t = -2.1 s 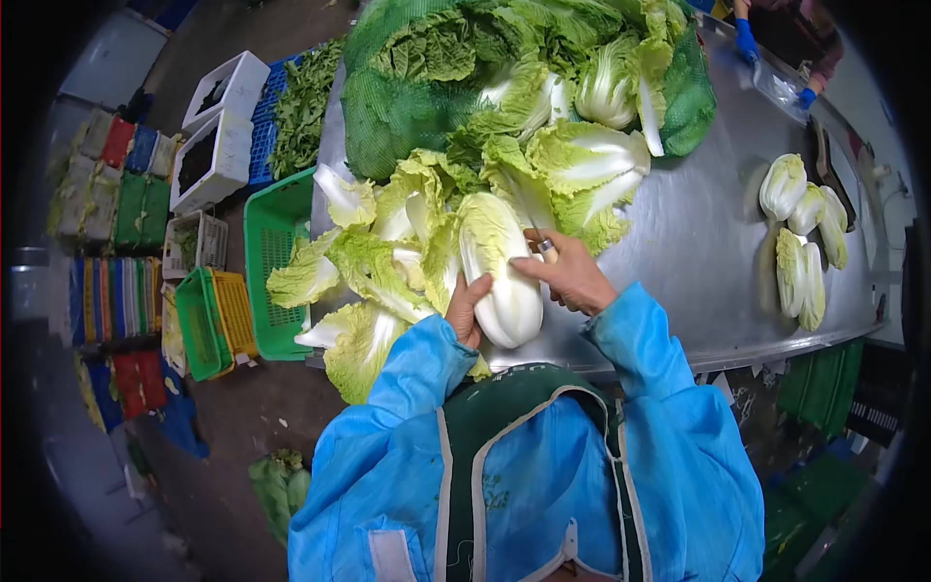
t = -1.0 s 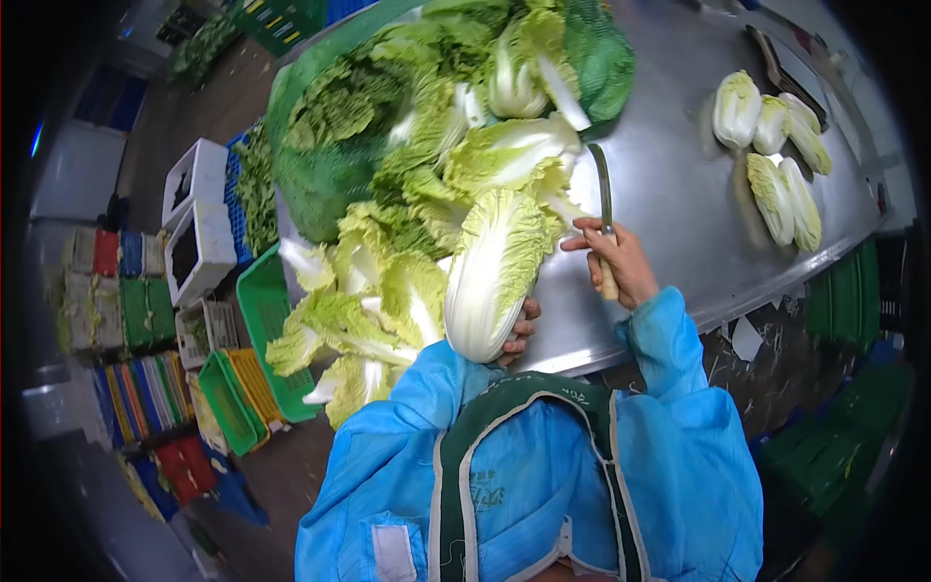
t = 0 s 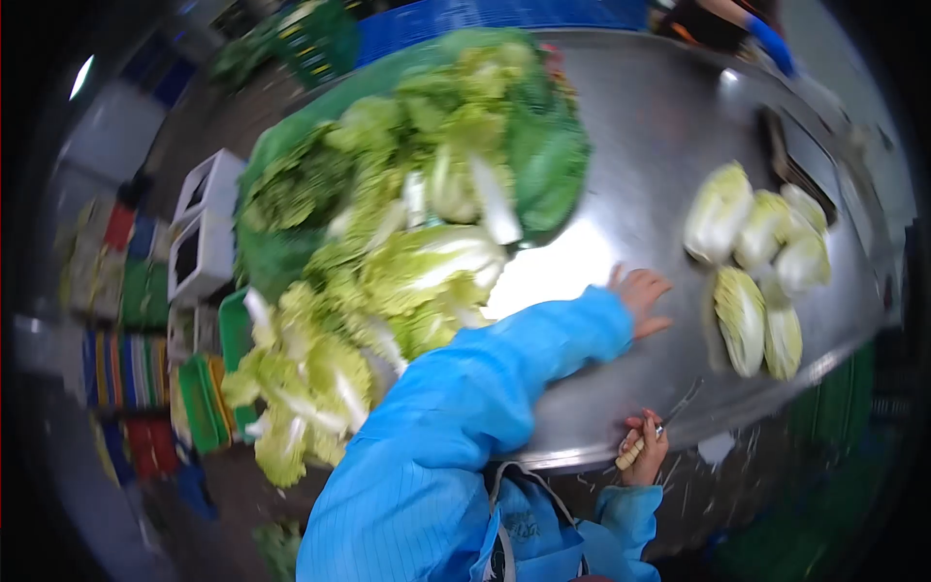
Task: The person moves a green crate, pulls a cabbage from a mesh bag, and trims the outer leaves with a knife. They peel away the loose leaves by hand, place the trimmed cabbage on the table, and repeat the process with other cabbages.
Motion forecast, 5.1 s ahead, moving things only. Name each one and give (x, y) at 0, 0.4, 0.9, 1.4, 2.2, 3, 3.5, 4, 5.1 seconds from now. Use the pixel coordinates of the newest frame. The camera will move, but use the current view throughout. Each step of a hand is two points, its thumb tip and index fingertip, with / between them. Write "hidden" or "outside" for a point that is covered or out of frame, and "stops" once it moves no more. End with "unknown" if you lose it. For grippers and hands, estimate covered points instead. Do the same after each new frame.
curved knife with pale handle: (658, 426) (547, 330) (374, 334) (418, 201) (503, 195) (435, 348) (512, 318) (440, 347) (378, 322)
napa cabbage: (463, 172) (463, 172) (463, 172) (463, 172) (460, 177) (347, 353) (365, 360) (384, 353) (361, 373)
pile of loose cabbage leaves: (356, 335) (307, 362) (284, 348) (276, 346) (276, 346) hidden hidden hidden hidden
left hand: (662, 326)/(666, 285) (362, 378)/(358, 357) (243, 354)/(242, 338) (300, 263)/(302, 240) (456, 196)/(431, 161) (291, 349)/(281, 315) (366, 394)/(351, 335) (391, 407)/(366, 341) (358, 416)/(327, 355)
right hand: (651, 418)/(648, 411) (529, 331)/(532, 324) (360, 353)/(379, 347) (395, 198)/(414, 191) (469, 210)/(489, 195) (421, 379)/(426, 366) (480, 333)/(491, 329) (452, 379)/(460, 366) (361, 360)/(379, 357)

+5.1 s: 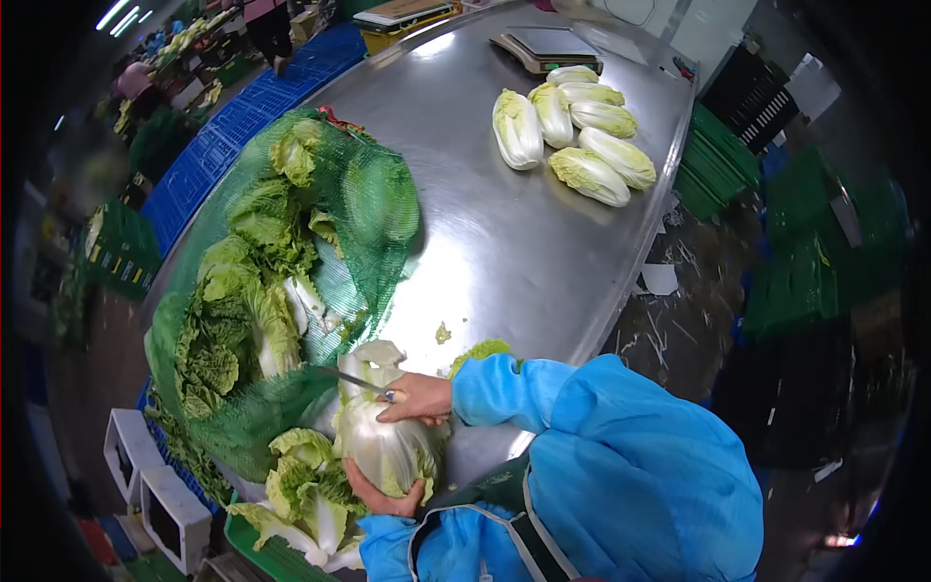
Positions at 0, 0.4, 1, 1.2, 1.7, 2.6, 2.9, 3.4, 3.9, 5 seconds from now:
curved knife with pale handle: (367, 386) (400, 465) (354, 473) (396, 434) (420, 410) (440, 376) (457, 404) (446, 352) (419, 384) (425, 346)
napa cabbage: (390, 436) (384, 484) (372, 507) (368, 479) (407, 461) (425, 440) (418, 438) (401, 465) (413, 492) (360, 508)
pile of loose cabbage leaves: (305, 495) (305, 495) (305, 495) (305, 495) (321, 489) stops
left hand: (418, 483)/(350, 460) (380, 518)/(334, 510) (335, 523)/(315, 482) (327, 479)/(333, 448) (313, 508)/(273, 507) (425, 419)/(377, 417) (403, 424)/(374, 424) (392, 456)/(357, 443) (378, 474)/(415, 433) (341, 486)/(357, 457)
right hand: (383, 421)/(390, 414) (398, 492)/(391, 465) (363, 504)/(344, 466) (399, 475)/(384, 432) (418, 442)/(422, 415) (442, 383)/(443, 373) (445, 431)/(448, 392) (454, 370)/(447, 359) (399, 402)/(406, 404) (439, 375)/(434, 369)

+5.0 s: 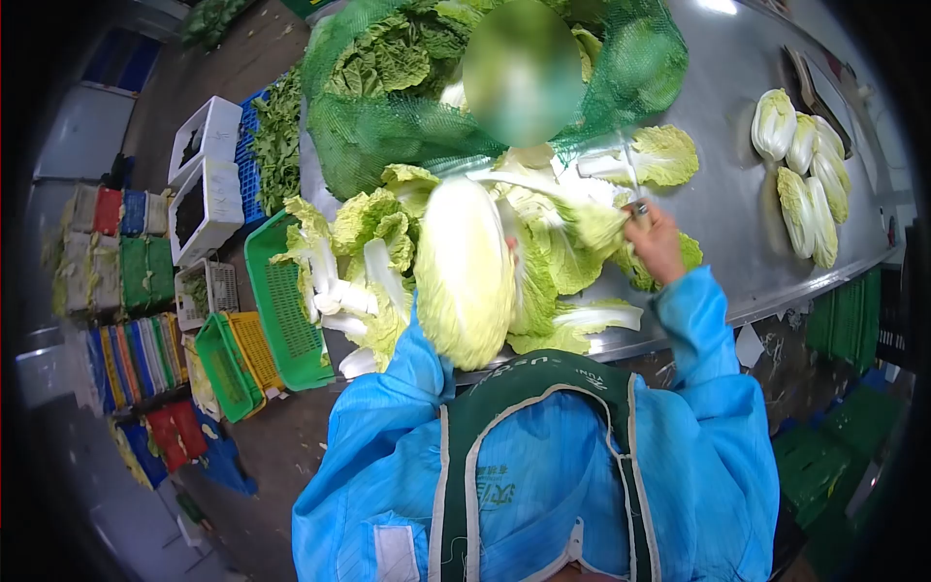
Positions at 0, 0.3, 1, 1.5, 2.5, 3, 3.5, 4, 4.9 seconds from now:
curved knife with pale handle: (634, 189) (655, 181) (610, 177) (739, 270) (692, 170) (611, 180) (551, 57) (542, 42) (622, 257)
napa cabbage: (464, 272) (477, 315) (533, 245) (674, 208) (832, 164) stops
napa cabbage: (475, 67) (475, 67) (475, 67) (475, 67) (475, 67) (475, 67) (474, 45) (478, 96) (532, 252)
pile of loose cabbage leaves: (371, 262) (371, 262) (371, 262) (371, 262) (411, 263) (331, 249) (302, 225) (302, 225) hidden
left hand: (449, 242)/(486, 229) (452, 270)/(509, 271) (501, 224)/(518, 208) (678, 154)/(694, 181) (509, 311)/(505, 274) (310, 290)/(308, 265) (474, 92)/(445, 71) (421, 117)/(425, 123) (534, 300)/(517, 231)
right hand: (625, 222)/(621, 214) (649, 188)/(653, 177) (619, 214)/(624, 205) (736, 254)/(733, 251) (674, 176)/(672, 178) (590, 199)/(591, 204) (536, 55)/(530, 61) (525, 59)/(517, 57) (613, 262)/(620, 253)

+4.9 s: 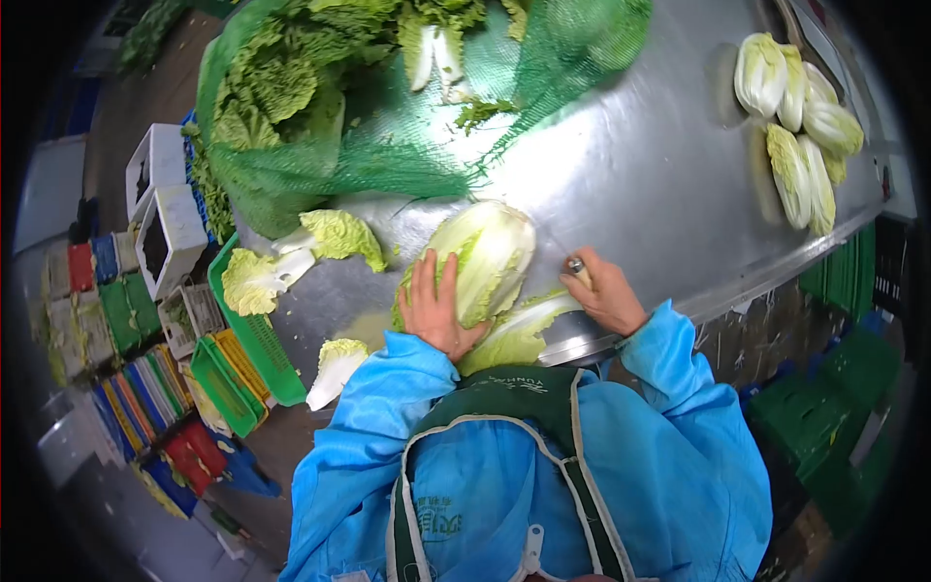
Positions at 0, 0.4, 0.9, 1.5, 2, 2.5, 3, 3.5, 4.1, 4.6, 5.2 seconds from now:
curved knife with pale handle: (577, 269) (532, 240) (512, 213) (465, 288) (447, 275) (457, 305) (523, 288) (476, 293) (611, 275) (566, 319) (531, 275)
napa cabbage: (473, 269) (476, 263) (472, 255) (408, 289) (408, 272) (421, 296) (476, 302) (454, 309) (508, 270) (516, 270) (483, 274)
left hand: (481, 325)/(448, 256) (474, 318)/(452, 251) (469, 316)/(448, 250) (390, 313)/(365, 284) (382, 276)/(364, 250) (385, 329)/(381, 308) (473, 315)/(416, 287) (426, 341)/(386, 317) (484, 268)/(461, 258) (504, 265)/(460, 266) (494, 303)/(467, 286)
right hand: (566, 277)/(575, 263) (557, 265)/(565, 253) (543, 240)/(546, 222) (439, 316)/(437, 253) (413, 317)/(427, 251) (445, 358)/(451, 299) (503, 321)/(510, 304) (483, 325)/(488, 317) (570, 292)/(572, 285) (539, 319)/(556, 304) (520, 301)/(528, 276)

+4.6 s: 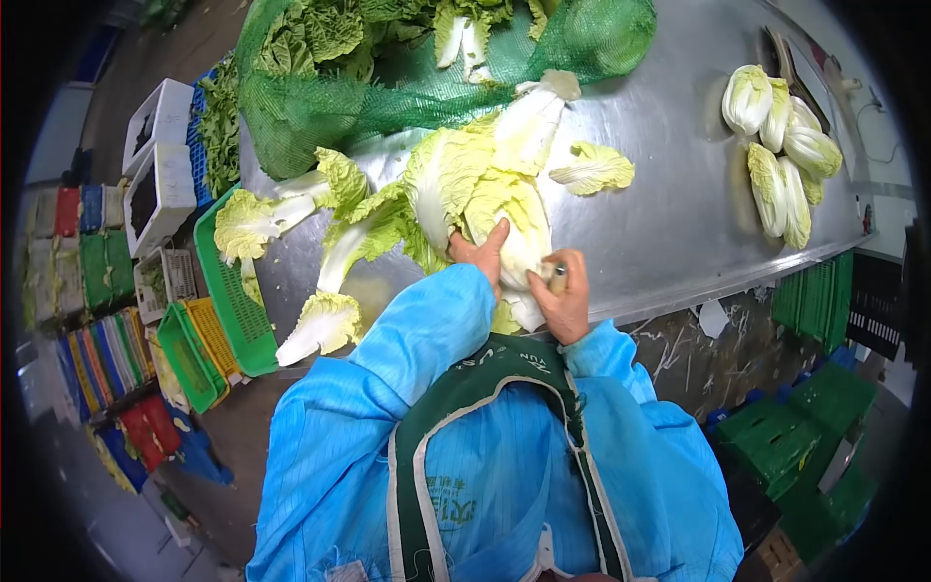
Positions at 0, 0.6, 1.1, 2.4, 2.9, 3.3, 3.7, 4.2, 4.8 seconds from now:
curved knife with pale handle: (559, 274) (529, 228) (522, 155) (511, 151) (490, 163) (474, 172) (590, 142) hidden hidden
napa cabbage: (512, 233) (483, 232) (426, 256) (288, 219) (276, 245) (316, 225) (498, 178) (785, 173) (770, 183)
pile of loose cabbage leaves: (444, 189) (444, 189) (444, 189) (444, 189) (444, 189) (444, 189) (444, 189) (444, 189) (366, 210)
left hand: (502, 223)/(457, 228) (493, 249)/(464, 242) (384, 296)/(435, 268) (296, 255)/(314, 226) (298, 276)/(329, 239) (367, 270)/(311, 218) (462, 236)/(430, 167) (657, 213)/(657, 165) (441, 250)/(420, 216)
right hand: (533, 272)/(550, 259) (518, 249)/(525, 232) (500, 176)/(501, 165) (473, 193)/(491, 157) (407, 199)/(412, 194) (461, 186)/(456, 168) (578, 172)/(547, 168) (788, 190)/(781, 190) (782, 159)/(791, 156)

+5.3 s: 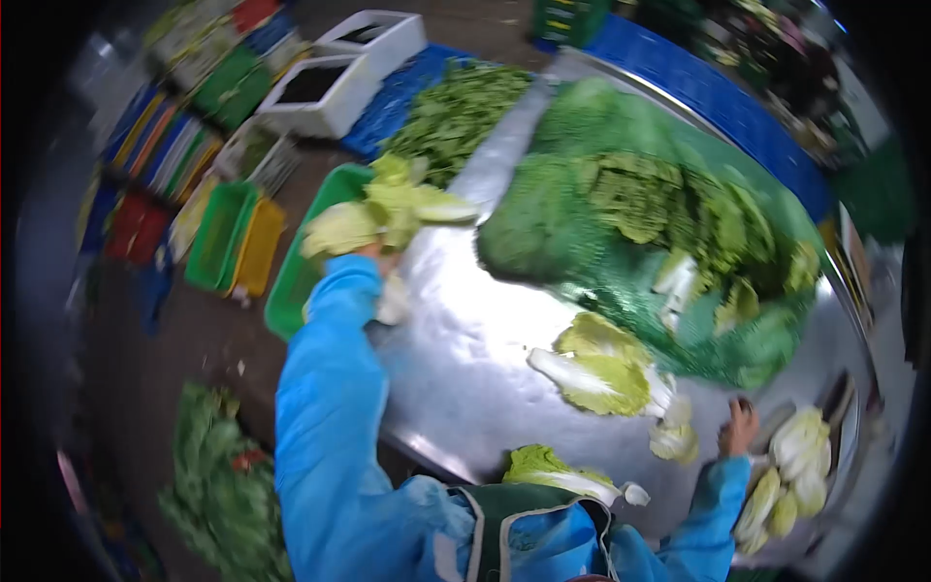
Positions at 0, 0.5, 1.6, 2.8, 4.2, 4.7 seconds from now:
curved knife with pale handle: hidden (749, 311) (768, 384) (650, 428) (576, 407) (568, 427)
napa cabbage: (720, 226) (720, 226) (681, 344) (617, 418) (537, 437) (497, 425)
pile of loose cabbage leaves: (375, 218) (355, 244) stops
left hand: (394, 256)/(381, 233) (700, 287)/(696, 267) (666, 343)/(668, 322) (594, 442)/(624, 394) (530, 436)/(530, 398) (450, 421)/(437, 387)
right hand: (737, 404)/(740, 399) (732, 306)/(729, 303) (751, 387)/(748, 369) (634, 466)/(640, 465) (548, 455)/(565, 421) (556, 434)/(560, 415)

